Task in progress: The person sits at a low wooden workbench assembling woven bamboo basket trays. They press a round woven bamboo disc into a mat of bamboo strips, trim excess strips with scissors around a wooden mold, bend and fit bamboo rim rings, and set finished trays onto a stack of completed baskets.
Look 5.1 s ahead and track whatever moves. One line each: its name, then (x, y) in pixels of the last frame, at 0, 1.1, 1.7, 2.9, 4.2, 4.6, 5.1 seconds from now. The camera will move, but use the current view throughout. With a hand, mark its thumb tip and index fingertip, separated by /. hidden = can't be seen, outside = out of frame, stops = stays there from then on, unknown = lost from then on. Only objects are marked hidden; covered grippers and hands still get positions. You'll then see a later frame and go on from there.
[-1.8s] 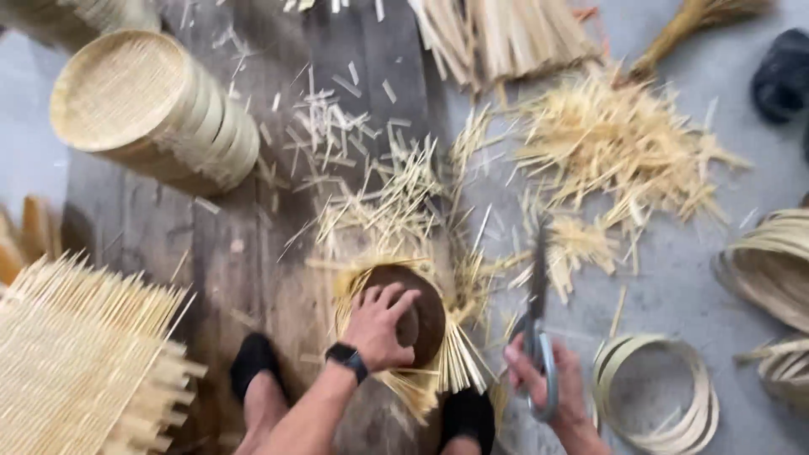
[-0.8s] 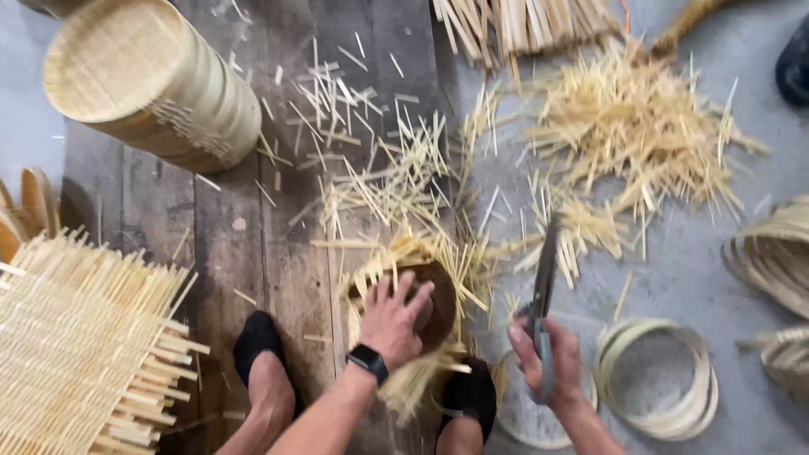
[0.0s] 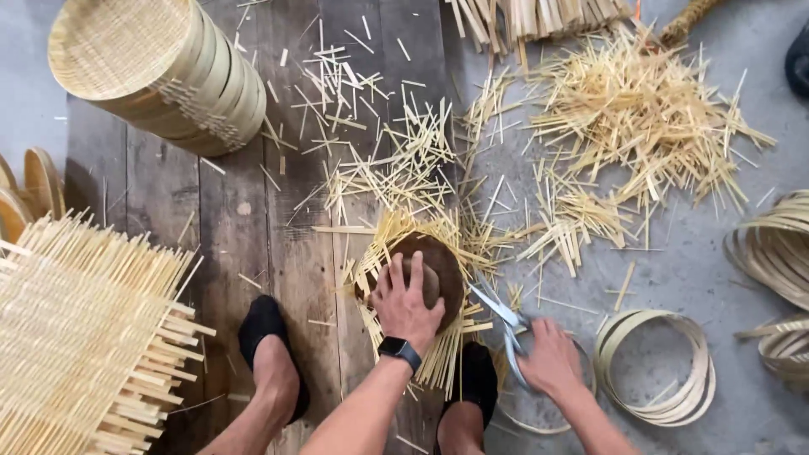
metal scissors: (511, 321) (486, 273) (498, 272) (550, 241) (540, 248) stops
round wooden mold with knob: (420, 281) (420, 294) (411, 296) (421, 291) (404, 307) (404, 307) (405, 315)
round woven bamboo tray: (417, 288) (418, 299) (408, 301) (418, 294) (404, 310) (404, 310) (403, 318)
left hand: (441, 304)/(418, 255) (428, 322)/(430, 274) (449, 312)/(392, 282) (425, 275)/(415, 244) (430, 240)/(418, 204) (287, 309)/(293, 308) (361, 301)/(362, 280)
right hand: (510, 346)/(530, 327) (510, 286)/(519, 281) (509, 296)/(518, 276) (526, 268)/(563, 270) (493, 278)/(501, 270) (444, 305)/(462, 296) (444, 308)/(463, 301)

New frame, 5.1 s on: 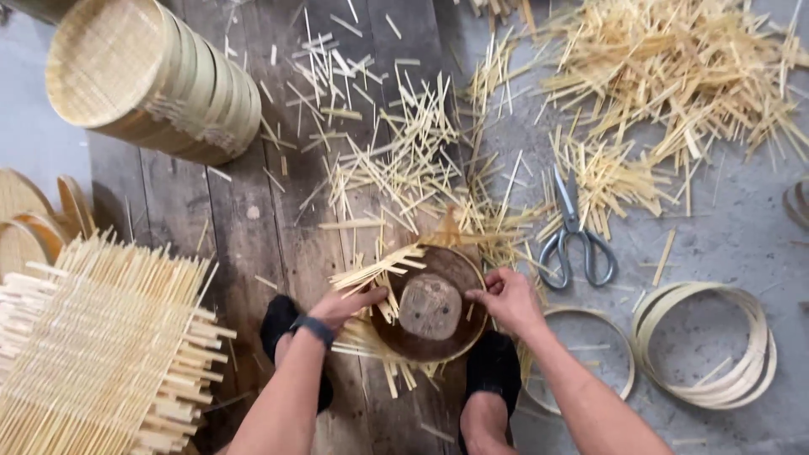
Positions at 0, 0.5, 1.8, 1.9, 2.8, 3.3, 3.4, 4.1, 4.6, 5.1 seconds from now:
metal scissors: (571, 226) (571, 226) (581, 237) (584, 260) (507, 261) (522, 257) (514, 246) (525, 256) (535, 256) (534, 259)
round wooden mold with knob: (430, 305) (430, 302) (435, 299) (432, 286) stops
round woven bamboo tray: (427, 307) (429, 304) (432, 302) (430, 290) stops
left hand: (384, 292)/(385, 271) (388, 291)/(385, 282) (459, 325)/(405, 276) (453, 315)/(413, 253) (453, 313)/(426, 251) (444, 323)/(444, 263) (443, 325)/(449, 266) (452, 317)/(436, 249) (461, 318)/(439, 249) (451, 324)/(448, 263)
right hand: (470, 295)/(489, 287) (468, 291)/(488, 283) (577, 283)/(596, 270) (588, 295)/(583, 278) (526, 271)/(548, 264) (533, 266)/(540, 255) (517, 266)/(535, 245) (539, 258)/(544, 249) (539, 266)/(547, 256) (540, 273)/(551, 257)

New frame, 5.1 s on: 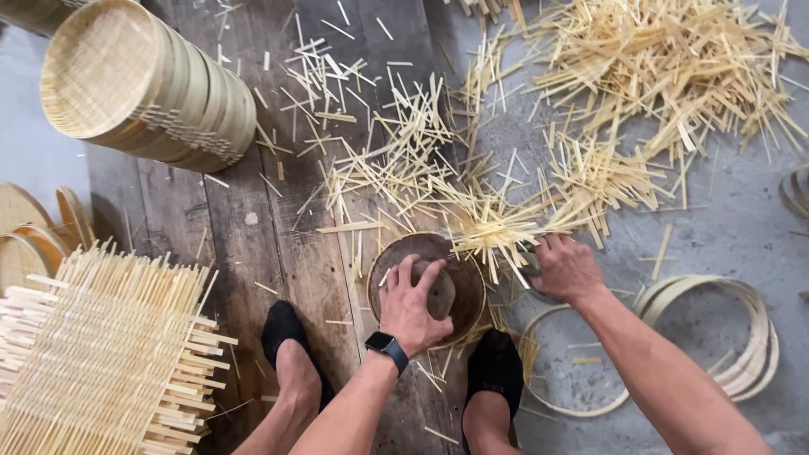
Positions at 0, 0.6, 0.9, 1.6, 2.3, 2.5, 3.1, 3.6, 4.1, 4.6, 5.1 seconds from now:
metal scissors: (528, 257) (504, 241) (492, 250) (490, 257) (571, 223) stops
round wooden mold with knob: (427, 289) (426, 292) (430, 302) (434, 308) (429, 312) (426, 323) (424, 317) (424, 306) (425, 290) (453, 296) (553, 288)
round woven bamboo tray: (427, 292) (426, 294) (430, 305) (434, 310) (429, 314) (429, 322) (425, 318) (425, 308) (426, 292) (421, 275) (396, 284)
left hand: (446, 324)/(441, 263) (449, 326)/(433, 260) (436, 339)/(452, 279) (456, 332)/(415, 248) (451, 258)/(446, 238) (454, 271)/(448, 263) (366, 303)/(368, 314) (379, 330)/(378, 328) (409, 336)/(410, 327) (400, 308)/(397, 278) (341, 268)/(349, 275)
right hand: (534, 270)/(545, 254) (528, 259)/(543, 248) (519, 260)/(530, 251) (528, 260)/(527, 252) (508, 293)/(504, 292) (484, 318)/(488, 313) (476, 321)/(485, 331) (476, 314)/(482, 313) (477, 311)/(479, 309) (443, 310)/(479, 274) (587, 296)/(566, 273)

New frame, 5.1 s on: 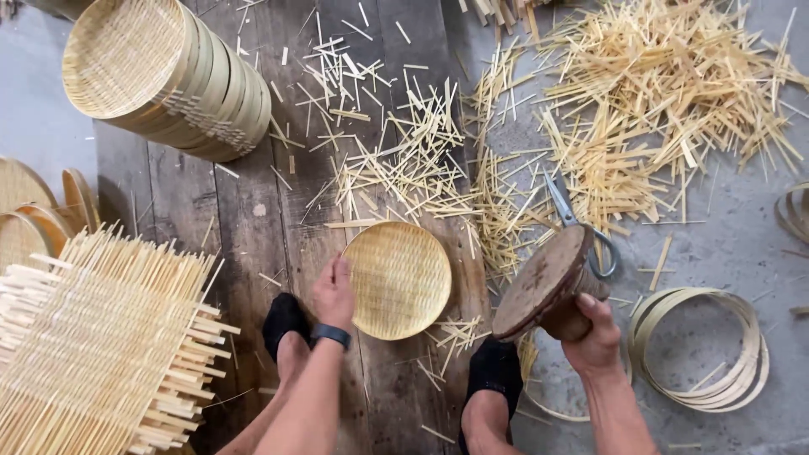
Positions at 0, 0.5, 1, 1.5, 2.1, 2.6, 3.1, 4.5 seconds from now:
round wooden mold with knob: (551, 288) (527, 294) (493, 321) (493, 318) (441, 284) (436, 282) hidden hidden
round woven bamboo tray: (396, 279) (369, 214) (97, 34) (100, 44) (109, 58) stops
square woven bamboo mat: (99, 339) (99, 339) (99, 339) (99, 339) (99, 339) (95, 371) (370, 286) (420, 276)
thin bamboo rim ring: (575, 367) (575, 367) (575, 367) (575, 367) (575, 367) (575, 367) (575, 367) (614, 310)
left hand: (342, 260)/(349, 269) (377, 279)/(389, 260) (146, 106)/(156, 87) (149, 115)/(145, 79) (351, 285)/(346, 273) (213, 342)/(212, 333) (419, 371)/(429, 341) (418, 353)/(436, 289)
right hand: (585, 297)/(564, 274) (564, 306)/(541, 291) (509, 325)/(511, 290) (502, 321)/(510, 287) (496, 285)/(481, 286) (488, 295)/(475, 305) (541, 278)/(494, 275) (686, 306)/(693, 309)

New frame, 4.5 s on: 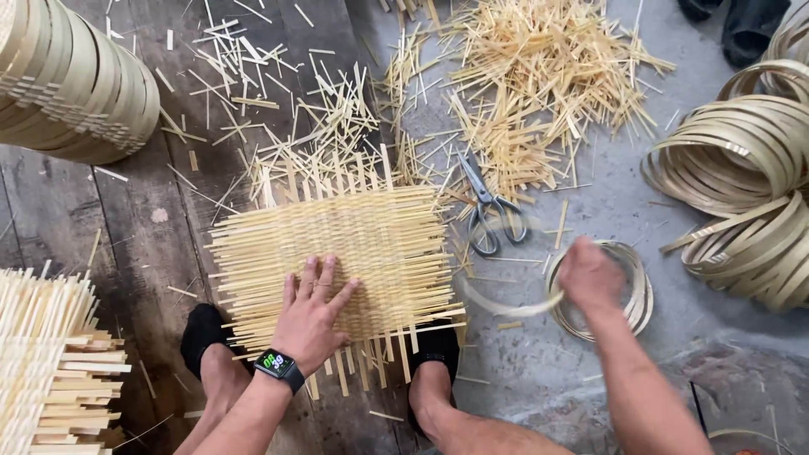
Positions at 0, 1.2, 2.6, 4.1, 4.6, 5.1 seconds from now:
square woven bamboo mat: (339, 263) (316, 293) (316, 293) (316, 293) (316, 293) (316, 285)
thin bamboo rim ring: (516, 265) (361, 447) (344, 316) (348, 273) (347, 272) (335, 289)
left hand: (348, 340)/(357, 274) (323, 364)/(333, 325) (259, 256)/(262, 289) (292, 282)/(283, 275) (289, 274)/(285, 278) (302, 249)/(293, 239)
right hand: (569, 252)/(574, 254) (362, 289)/(350, 268) (424, 215)/(444, 245) (406, 243)/(414, 237) (407, 242)/(413, 236) (354, 302)/(351, 255)

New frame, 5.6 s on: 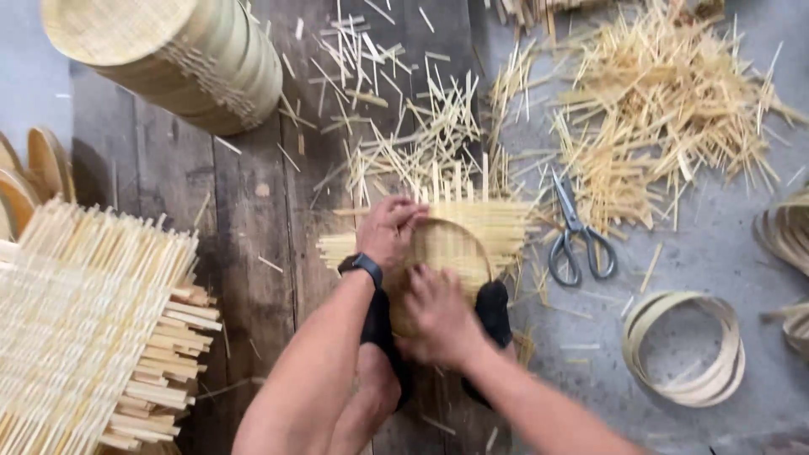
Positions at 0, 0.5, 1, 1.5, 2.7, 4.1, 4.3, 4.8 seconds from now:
metal scissors: (574, 226) (574, 226) (574, 226) (574, 226) (566, 218) (494, 279) (541, 268) (547, 332)
round wooden mold with knob: hidden hidden hidden hidden (430, 251) (421, 269) (424, 266) (452, 266)
square woven bamboo mat: (436, 263) (431, 280) (435, 285) (423, 286) (431, 256) (428, 280) (431, 277) (452, 274)
left hand: (421, 219)/(425, 211) (421, 210)/(419, 215) (378, 226)/(365, 221) (371, 238)/(369, 258) (400, 290)/(412, 279) (477, 268)/(463, 260) (479, 271)/(470, 258) (494, 269)/(454, 234)
right hand: (404, 326)/(405, 283) (443, 220)/(439, 219) (395, 215)/(405, 210) (385, 226)/(407, 222) (568, 265)/(594, 245) (498, 295)/(515, 300) (529, 294)/(533, 288) (546, 357)/(565, 333)

